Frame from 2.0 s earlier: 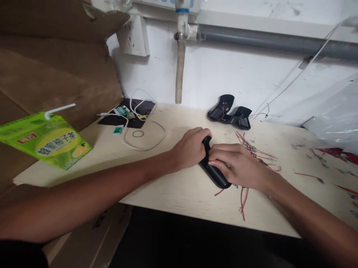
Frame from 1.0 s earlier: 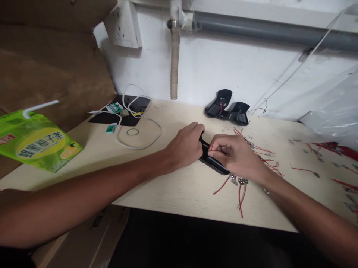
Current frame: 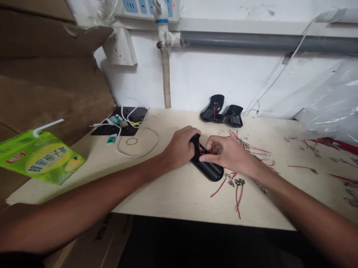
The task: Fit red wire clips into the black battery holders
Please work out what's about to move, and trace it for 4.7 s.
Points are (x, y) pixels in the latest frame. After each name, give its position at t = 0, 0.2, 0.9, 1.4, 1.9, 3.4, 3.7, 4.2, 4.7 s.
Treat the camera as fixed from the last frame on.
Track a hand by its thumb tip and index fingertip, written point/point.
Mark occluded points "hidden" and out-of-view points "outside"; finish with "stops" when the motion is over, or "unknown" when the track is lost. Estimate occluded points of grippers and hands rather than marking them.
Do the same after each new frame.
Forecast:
black battery holder: (207, 163) (207, 163) (208, 164) (209, 168) (226, 176) hidden hidden hidden hidden
black battery holder: (215, 118) (215, 118) (215, 118) (215, 118) (215, 118) (214, 126) (203, 135) (189, 147) (195, 160)
left hand: (186, 145)/(201, 139) (186, 143)/(202, 139) (186, 140)/(206, 135) (190, 143)/(210, 140) (193, 125)/(202, 122) (193, 140)/(200, 142) (195, 137)/(200, 135) (193, 144)/(195, 125) (193, 143)/(194, 138)
right hand: (199, 159)/(209, 153) (198, 160)/(207, 155) (200, 156)/(200, 152) (195, 165)/(198, 156) (234, 192)/(207, 179) (224, 122)/(227, 121) (218, 131)/(220, 130) (225, 135)/(222, 135) (236, 150)/(240, 150)

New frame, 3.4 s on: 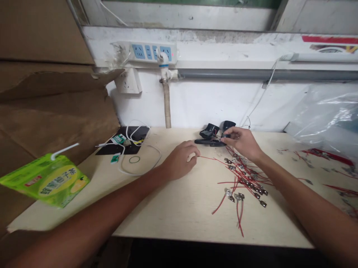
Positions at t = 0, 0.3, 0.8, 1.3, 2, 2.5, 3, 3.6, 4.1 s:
black battery holder: (211, 142) (202, 151) (189, 163) (196, 176) (196, 179) (196, 180) (202, 174) (197, 175) (201, 184)
red wire with metal clip: hidden hidden hidden hidden (226, 151) (220, 148) (227, 143) (226, 143) (218, 163)
left hand: (193, 156)/(200, 158) (194, 154)/(199, 152) (194, 160)/(194, 142) (193, 159)/(194, 155) (196, 160)/(197, 155) (197, 162)/(201, 153) (192, 172)/(206, 171) (189, 169)/(209, 152) (193, 173)/(213, 159)
right hand: (220, 139)/(223, 138) (215, 148)/(217, 147) (222, 151)/(220, 151) (234, 164)/(238, 165) (222, 148)/(224, 148) (223, 150)/(218, 149) (222, 150)/(219, 149) (220, 152)/(218, 153) (213, 165)/(211, 169)

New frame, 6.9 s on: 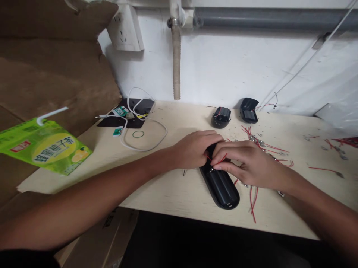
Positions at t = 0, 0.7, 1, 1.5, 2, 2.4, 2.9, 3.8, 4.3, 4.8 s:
black battery holder: (219, 180) (220, 180) (219, 180) (220, 175) (214, 167) (216, 167) (217, 168) (220, 166) (217, 163) (217, 165)
red wire with metal clip: (220, 159) (214, 169) (213, 170) (213, 161) (206, 148) (206, 151) hidden hidden hidden hidden
left hand: (207, 153)/(219, 153) (208, 150)/(220, 150) (207, 150)/(220, 150) (206, 147)/(217, 149) (205, 142)/(214, 144) (204, 139)/(219, 138) (204, 140)/(221, 138) (204, 136)/(223, 134) (202, 134)/(223, 131) (202, 135)/(225, 134)
right hand: (214, 166)/(216, 169) (218, 165)/(219, 174) (222, 165)/(219, 174) (214, 165)/(217, 166) (208, 159)/(218, 154) (207, 159)/(211, 154) (208, 161)/(207, 151) (210, 158)/(210, 151) (208, 156)/(208, 152) (207, 161)/(209, 153)

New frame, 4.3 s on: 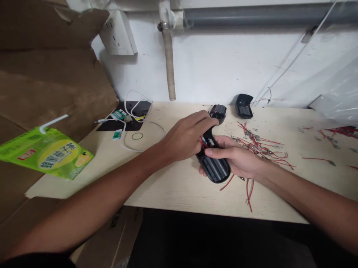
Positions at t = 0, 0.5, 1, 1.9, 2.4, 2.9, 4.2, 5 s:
black battery holder: (218, 113) (218, 113) (218, 113) (218, 113) (218, 113) (218, 113) (218, 113) (183, 139)
left hand: (198, 132)/(217, 129) (198, 133)/(219, 131) (198, 129)/(219, 127) (203, 132)/(222, 129) (195, 133)/(219, 125) (199, 135)/(223, 125) (196, 127)/(203, 125) (192, 134)/(199, 129)
right hand: (205, 153)/(204, 149) (203, 157)/(205, 150) (205, 147)/(203, 146) (202, 155)/(206, 147) (203, 155)/(202, 145) (205, 152)/(206, 145) (226, 157)/(213, 153) (228, 129)/(217, 125)

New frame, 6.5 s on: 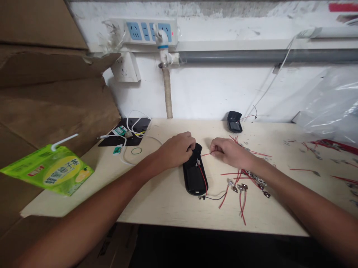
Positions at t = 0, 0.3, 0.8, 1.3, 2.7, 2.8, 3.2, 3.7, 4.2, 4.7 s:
black battery holder: (194, 170) (194, 171) (195, 170) (195, 170) (204, 175) (204, 176) (203, 176) (204, 178) (207, 176) (206, 176)
red wire with metal clip: (208, 153) (208, 154) (207, 153) (207, 153) (205, 158) (205, 158) (206, 159) (201, 166) (201, 163) (199, 152)
left hand: (187, 149)/(192, 152) (187, 149)/(192, 152) (188, 149)/(192, 152) (187, 149)/(191, 152) (195, 155)/(203, 154) (195, 156)/(203, 154) (194, 156)/(203, 155) (195, 154)/(203, 155) (193, 155)/(203, 154) (191, 156)/(204, 153)
right hand: (215, 152)/(214, 154) (217, 152)/(216, 155) (212, 152)/(210, 155) (210, 152)/(209, 154) (201, 164)/(203, 164) (202, 164)/(202, 165) (201, 166)/(202, 168) (203, 166)/(204, 176) (200, 167)/(203, 170) (200, 168)/(206, 157)

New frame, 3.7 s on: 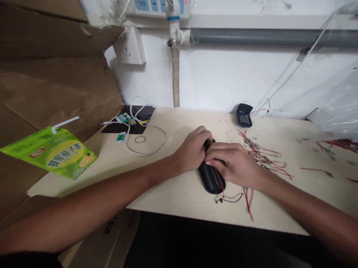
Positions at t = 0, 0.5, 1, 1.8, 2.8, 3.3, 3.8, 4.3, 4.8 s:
black battery holder: (211, 170) (213, 168) (213, 168) (215, 162) (223, 153) hidden hidden hidden hidden
black battery holder: (244, 115) (244, 115) (244, 115) (244, 115) (244, 115) (244, 115) (246, 113) (207, 123) (186, 140)
red wire with metal clip: (208, 159) (208, 155) (206, 144) (209, 141) hidden hidden hidden hidden hidden
left hand: (201, 146)/(210, 148) (199, 147)/(210, 146) (197, 148)/(211, 145) (199, 141)/(217, 139) (201, 115)/(200, 103) (206, 120)/(204, 121) (205, 133)/(203, 135) (200, 133)/(204, 125) (199, 131)/(196, 133)
right hand: (210, 159)/(211, 169) (207, 159)/(209, 162) (206, 161)/(212, 150) (210, 148)/(210, 148) (217, 163)/(211, 153) (248, 259)/(201, 228) (246, 121)/(242, 114) (239, 123)/(228, 124) (241, 147)/(235, 145)

